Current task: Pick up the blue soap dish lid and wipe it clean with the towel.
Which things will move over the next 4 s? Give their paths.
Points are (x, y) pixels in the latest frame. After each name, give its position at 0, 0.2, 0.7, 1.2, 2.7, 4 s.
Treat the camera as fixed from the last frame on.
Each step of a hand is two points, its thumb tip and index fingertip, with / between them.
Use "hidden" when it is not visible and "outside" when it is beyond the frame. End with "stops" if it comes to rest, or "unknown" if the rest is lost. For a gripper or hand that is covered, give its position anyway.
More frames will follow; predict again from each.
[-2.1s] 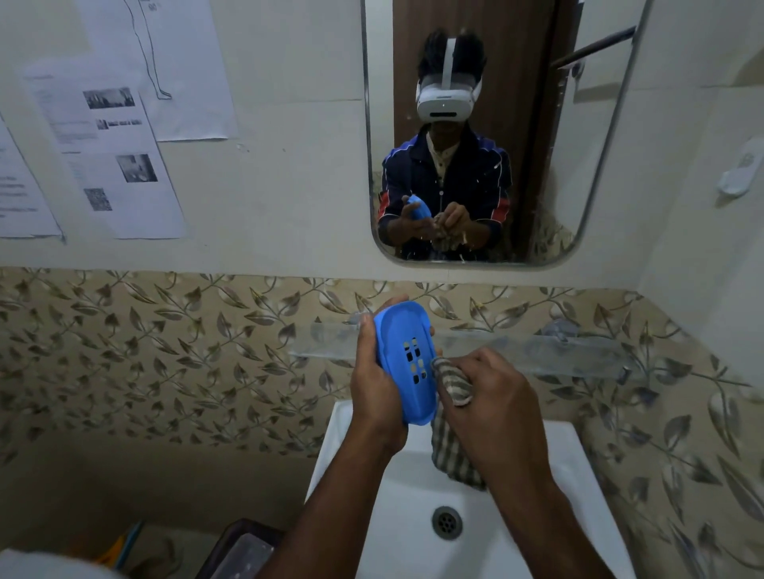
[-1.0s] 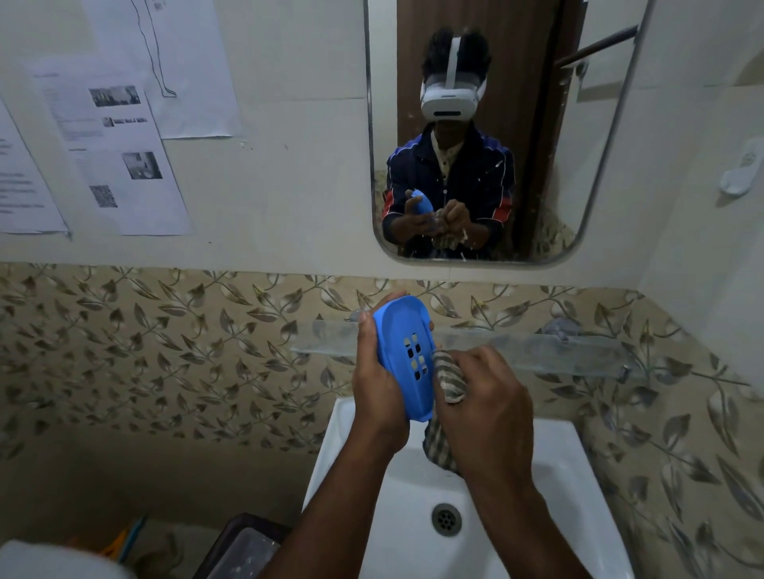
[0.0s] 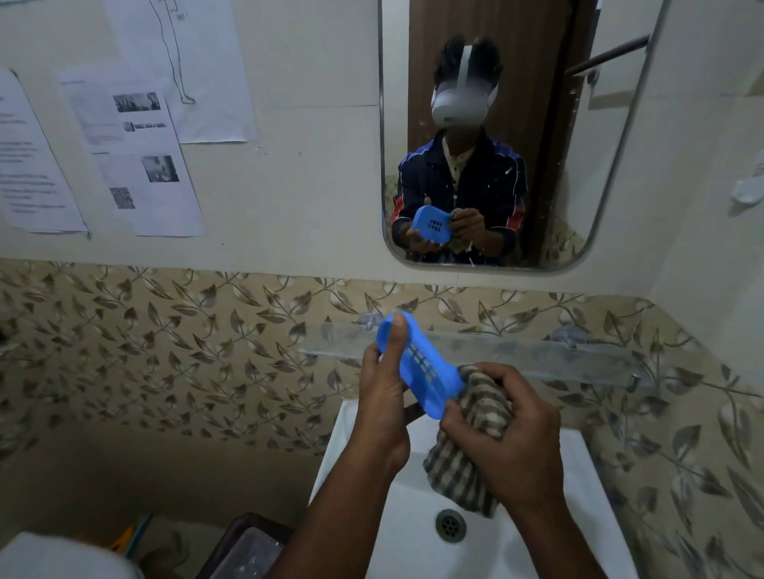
blue slotted soap dish lid: (420, 365) (423, 365) (421, 381) (420, 375) (422, 402) (424, 397)
checkered towel: (469, 444) (480, 457) (467, 448) (473, 481) (457, 448) (449, 412)
left hand: (400, 319)/(410, 328) (385, 322)/(422, 321) (390, 326)/(436, 323) (390, 322)/(428, 313) (389, 348)/(437, 343) (396, 344)/(447, 372)
right hand: (448, 405)/(463, 378) (461, 389)/(457, 394) (433, 405)/(421, 383) (425, 413)/(430, 422) (436, 402)/(418, 382) (440, 377)/(420, 347)

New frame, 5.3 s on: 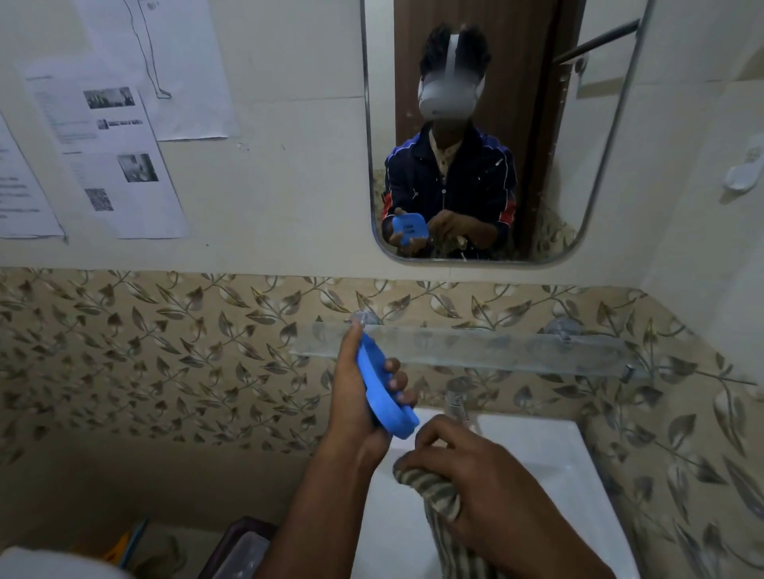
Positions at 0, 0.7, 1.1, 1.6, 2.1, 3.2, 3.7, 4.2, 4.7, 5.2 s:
blue slotted soap dish lid: (384, 387) (405, 377) (409, 380) (403, 381) (411, 391) (410, 408) (390, 428) (395, 447) (406, 443) (400, 432)
checkered towel: (446, 519) (426, 468) (434, 476) (447, 475) (464, 475) (478, 495) (442, 521) (420, 514) (420, 503) (414, 484)
left hand: (371, 322)/(400, 349) (382, 332)/(419, 340) (373, 330)/(402, 323) (369, 337)/(403, 325) (412, 369)/(400, 353) (419, 383)/(403, 355) (392, 404)/(374, 385) (376, 451)/(377, 451) (391, 456)/(396, 454) (391, 453)/(391, 453)
right hand: (411, 469)/(389, 458) (417, 424)/(403, 399) (428, 437)/(419, 406) (446, 415)/(448, 391) (456, 414)/(446, 396) (473, 434)/(457, 418) (412, 444)/(421, 445) (409, 456)/(411, 452) (417, 454)/(420, 451) (413, 442)/(422, 439)

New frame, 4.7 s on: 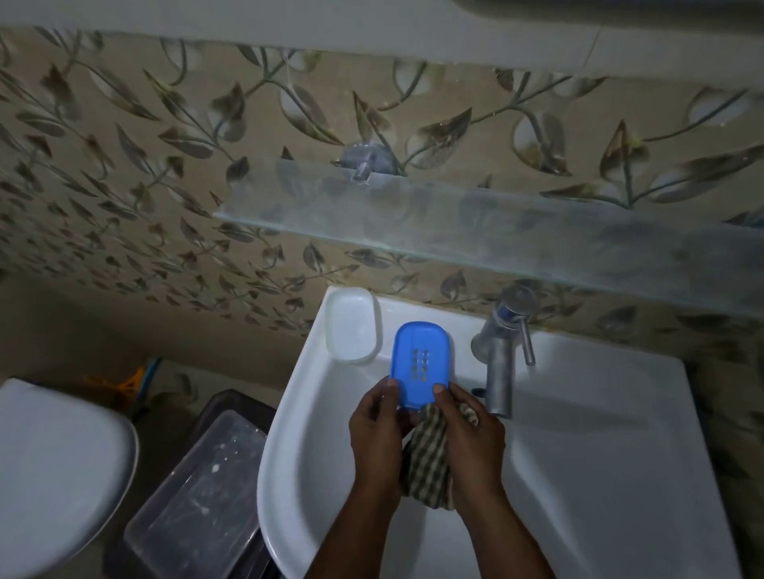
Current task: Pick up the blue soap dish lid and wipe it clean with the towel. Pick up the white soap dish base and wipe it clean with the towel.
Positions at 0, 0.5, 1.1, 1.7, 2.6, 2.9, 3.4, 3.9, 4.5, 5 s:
blue slotted soap dish lid: (420, 364) (414, 342) (418, 338) stops
checkered towel: (431, 457) (425, 422) (422, 434) (348, 419) (457, 476) (507, 505) (589, 468) (612, 395) (629, 376) (629, 380)
left hand: (395, 384)/(404, 378) (397, 373)/(397, 370) (391, 360)/(392, 368) (351, 390)/(367, 394) (458, 429)/(472, 437) (478, 441)/(526, 453) (564, 451)/(560, 435) (585, 386)/(583, 382) (598, 382)/(586, 363) unknown
right hand: (436, 389)/(440, 382) (432, 366)/(445, 360) (446, 376)/(446, 378) (367, 358)/(349, 371) (473, 452)/(488, 435) (538, 466)/(534, 445) (617, 478)/(635, 452) (646, 404)/(675, 400) (638, 406)/(635, 378) unknown

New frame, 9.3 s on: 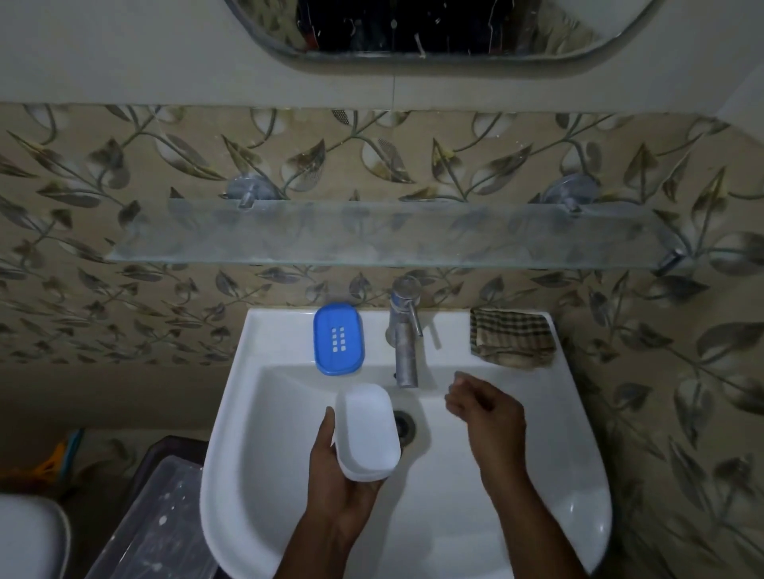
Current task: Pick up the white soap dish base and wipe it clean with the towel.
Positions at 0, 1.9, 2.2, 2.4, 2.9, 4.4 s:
checkered towel: (511, 337) (553, 374) (422, 432) (355, 457) (291, 453) (298, 522)
white soap dish base: hidden (472, 413) (417, 428) (355, 442) (277, 459) (272, 480)

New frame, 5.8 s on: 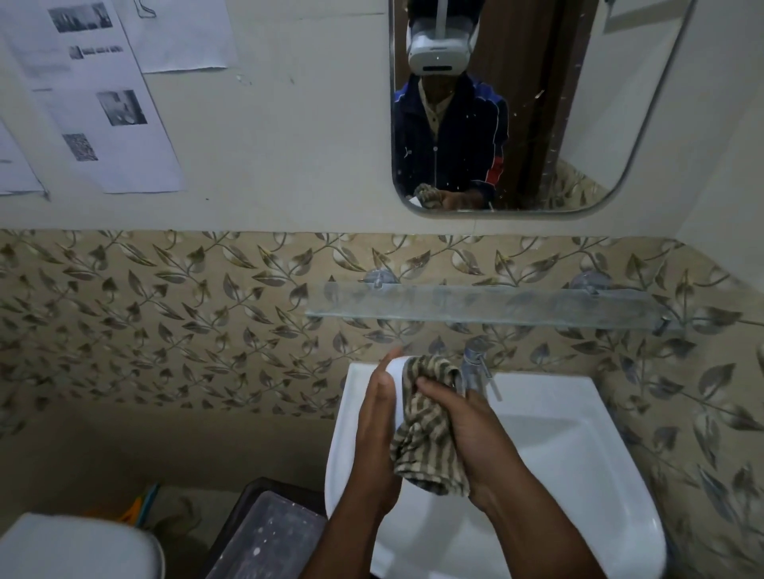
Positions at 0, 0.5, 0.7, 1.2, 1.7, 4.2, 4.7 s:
checkered towel: (427, 427) (425, 489) (435, 460) (452, 473) (431, 477) hidden (437, 451)
white soap dish base: (402, 406) (410, 422) (403, 449) (408, 443) (388, 425) hidden hidden
left hand: (384, 379)/(400, 361) (398, 376)/(416, 386) (409, 387)/(440, 409) (402, 375)/(443, 399) (366, 376)/(420, 391) unknown
right hand: (416, 382)/(405, 382) (412, 466)/(382, 442) (427, 431)/(396, 403) (437, 443)/(410, 417) (427, 476)/(400, 441) unknown

